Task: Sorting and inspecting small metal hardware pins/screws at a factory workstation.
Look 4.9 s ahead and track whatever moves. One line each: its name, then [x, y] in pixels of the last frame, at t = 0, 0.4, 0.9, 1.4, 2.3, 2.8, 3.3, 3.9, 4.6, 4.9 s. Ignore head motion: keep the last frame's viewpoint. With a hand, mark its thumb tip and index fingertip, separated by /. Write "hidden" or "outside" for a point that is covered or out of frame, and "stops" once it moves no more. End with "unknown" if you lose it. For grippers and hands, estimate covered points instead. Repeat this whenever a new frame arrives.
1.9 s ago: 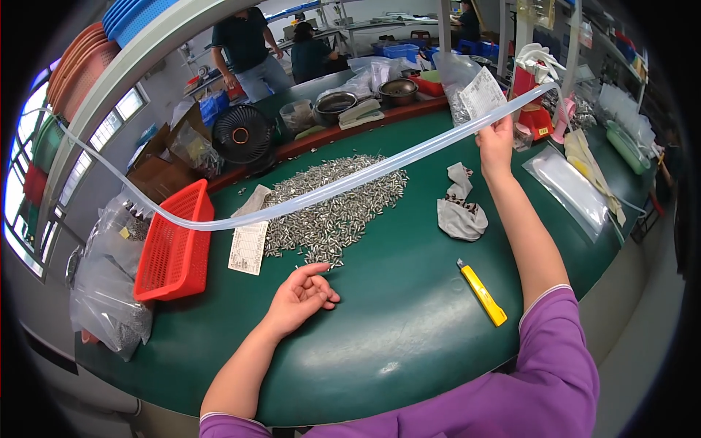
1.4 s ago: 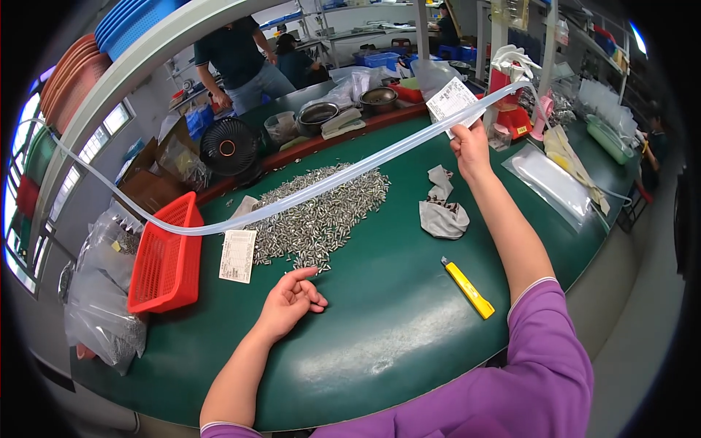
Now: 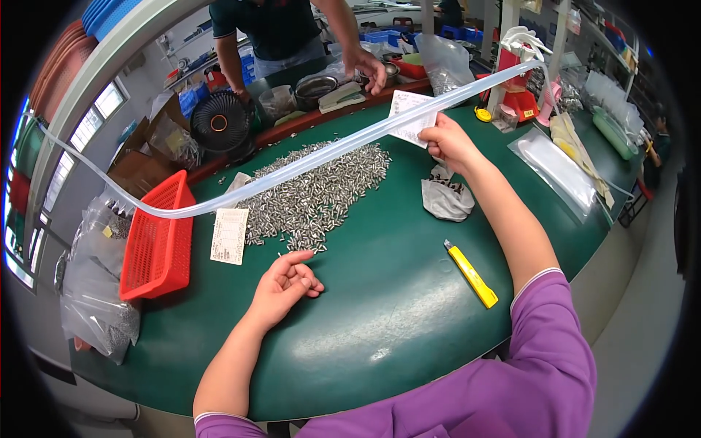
white paper slip: [413, 117] [411, 118] [410, 110] [298, 59] stops
left hand: [308, 281]/[311, 254] [310, 278]/[314, 255] [311, 278]/[316, 258] [310, 279]/[314, 258] [316, 285]/[317, 255] stops
right hand: [419, 136]/[415, 122] [423, 127]/[424, 119] [422, 124]/[423, 117] [425, 112]/[423, 105] [367, 224]/[347, 214] [364, 230]/[353, 224] [366, 228]/[359, 224] [369, 232]/[363, 230] [365, 230]/[360, 226] [365, 223]/[357, 221]

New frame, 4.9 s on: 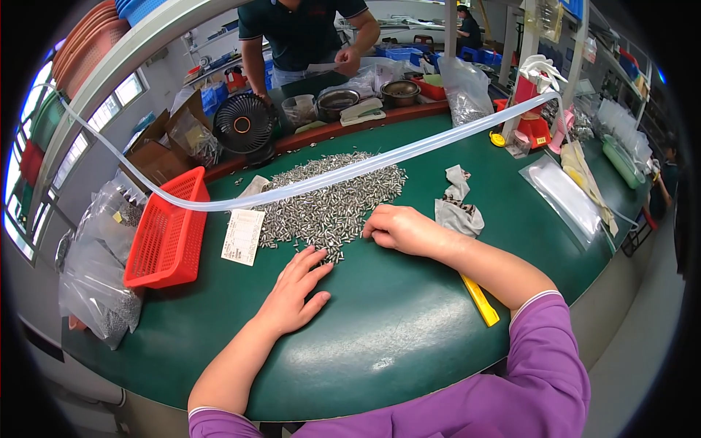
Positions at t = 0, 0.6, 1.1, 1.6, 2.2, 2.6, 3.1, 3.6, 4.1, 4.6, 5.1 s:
small metal pin: hidden hidden hidden hidden hidden hidden [410, 292] [407, 298] [404, 306] [398, 294] [390, 287]
right hand: [378, 237]/[371, 234] [381, 228]/[377, 226] [390, 258]/[384, 253] [410, 289]/[409, 279] [408, 299]/[402, 286] [413, 301]/[401, 285] [419, 294]/[407, 274] [415, 300]/[404, 287] [414, 308]/[411, 301] [409, 300]/[411, 289] [429, 174]/[420, 160]

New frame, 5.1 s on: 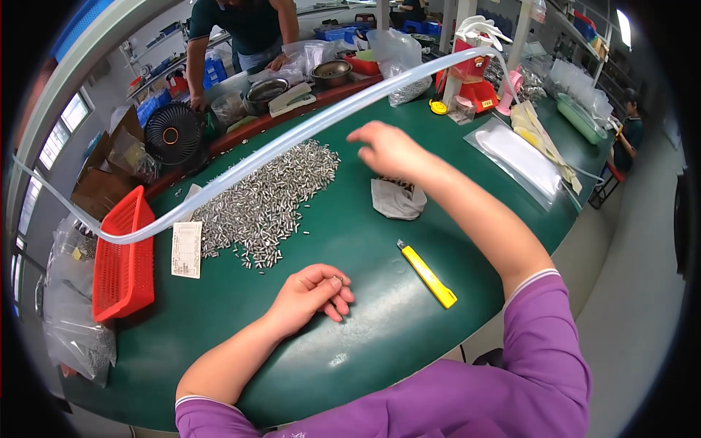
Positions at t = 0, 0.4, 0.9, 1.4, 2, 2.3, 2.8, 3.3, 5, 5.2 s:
crumpled grey cloth: [398, 197] [398, 197] [398, 197] [390, 190] [373, 179] [365, 139] [400, 123] [449, 142] [638, 297] [595, 209]
right hand: [362, 155]/[351, 142] [368, 122]/[370, 112] [378, 130]/[379, 121] [377, 189]/[383, 159] [361, 190]/[361, 166] [349, 149]/[352, 131] [382, 127]/[400, 114] [434, 146]/[452, 134] [630, 278]/[626, 272] [595, 213]/[589, 208]

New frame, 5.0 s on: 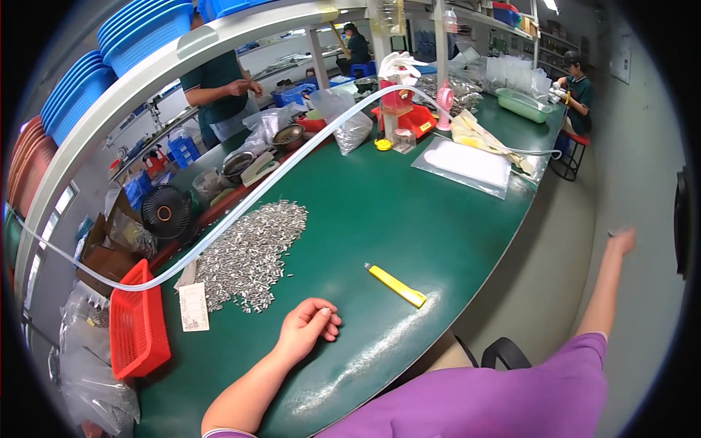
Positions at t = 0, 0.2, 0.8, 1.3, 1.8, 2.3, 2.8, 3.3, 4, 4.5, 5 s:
crumpled grey cloth: [617, 234] [534, 180] [443, 220] stops
left hand: [324, 311]/[330, 311] [326, 311]/[329, 310] [310, 299]/[315, 301] [315, 307]/[321, 306] stops
right hand: [601, 223]/[595, 220] [533, 183]/[527, 182] [317, 308]/[307, 300] [325, 304]/[323, 300] [326, 304]/[323, 297] [325, 306]/[315, 302] [326, 305]/[313, 300] [326, 311]/[315, 308] [326, 309]/[317, 305] [327, 303]/[323, 296] [326, 302]/[323, 295]

